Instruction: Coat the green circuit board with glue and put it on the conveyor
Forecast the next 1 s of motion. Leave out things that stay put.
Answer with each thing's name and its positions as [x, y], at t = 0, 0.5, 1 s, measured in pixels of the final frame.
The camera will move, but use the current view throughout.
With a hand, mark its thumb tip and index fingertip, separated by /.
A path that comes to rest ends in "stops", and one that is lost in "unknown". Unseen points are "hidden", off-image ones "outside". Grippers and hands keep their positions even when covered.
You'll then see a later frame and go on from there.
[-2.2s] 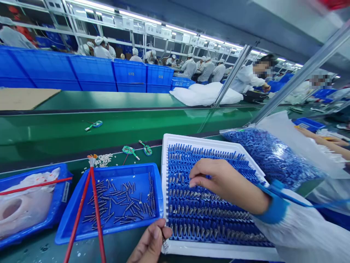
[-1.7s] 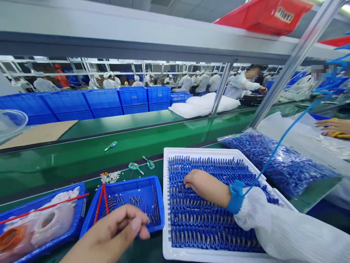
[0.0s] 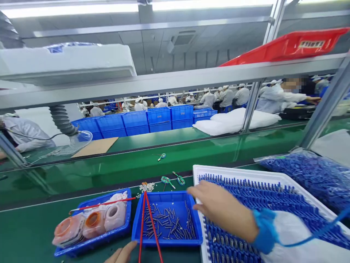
pair of red brushes: [148, 226] [145, 214] [168, 195]
right hand: [196, 207]/[190, 202] [142, 227]/[145, 227] [160, 195]/[156, 194]

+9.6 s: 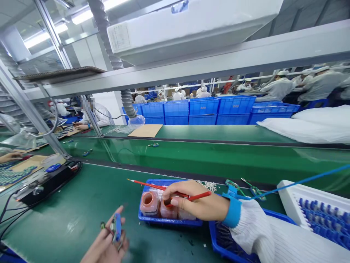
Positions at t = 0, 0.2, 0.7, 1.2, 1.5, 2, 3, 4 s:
pair of red brushes: [189, 199] [187, 197] [181, 197] [172, 196] [172, 187] [175, 185] [183, 207] [208, 198]
green circuit board with wires: [116, 227] [136, 180] [141, 175] [140, 177] [137, 175] [134, 168] [156, 173] [138, 226]
left hand: [115, 228]/[117, 208] [133, 182]/[133, 168] [141, 175]/[138, 165] [141, 179]/[137, 168] [138, 177]/[132, 164] [136, 170]/[128, 155] [160, 174]/[150, 164] [133, 226]/[134, 210]
right hand: [172, 199]/[163, 198] [172, 199]/[163, 198] [168, 200]/[164, 202] [165, 201]/[169, 204] [161, 188]/[166, 193] [166, 188]/[167, 193] [168, 206]/[164, 211] [192, 188]/[193, 204]

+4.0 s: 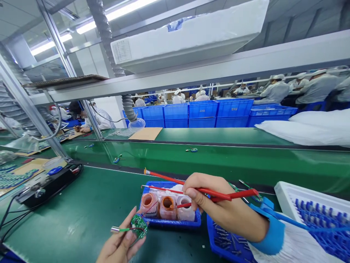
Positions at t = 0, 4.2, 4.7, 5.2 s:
pair of red brushes: [202, 196] hidden hidden outside
green circuit board with wires: [139, 226] [313, 181] [317, 183] [323, 169]
left hand: [133, 225]/[135, 211] [239, 202]/[235, 180] [242, 203]/[238, 181] [232, 189]/[239, 177]

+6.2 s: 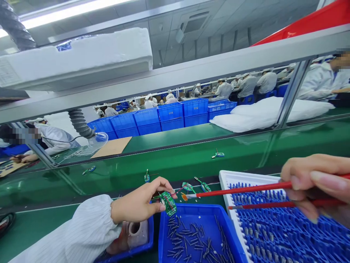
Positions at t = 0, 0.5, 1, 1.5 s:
green circuit board with wires: [168, 203] [179, 159] [184, 160] [184, 160]
green circuit board with wires: [147, 177] [154, 172] [158, 170] [162, 188]
left hand: [164, 206]/[172, 192] [172, 157]/[172, 154] [162, 160]/[162, 160] [167, 178]/[165, 171]

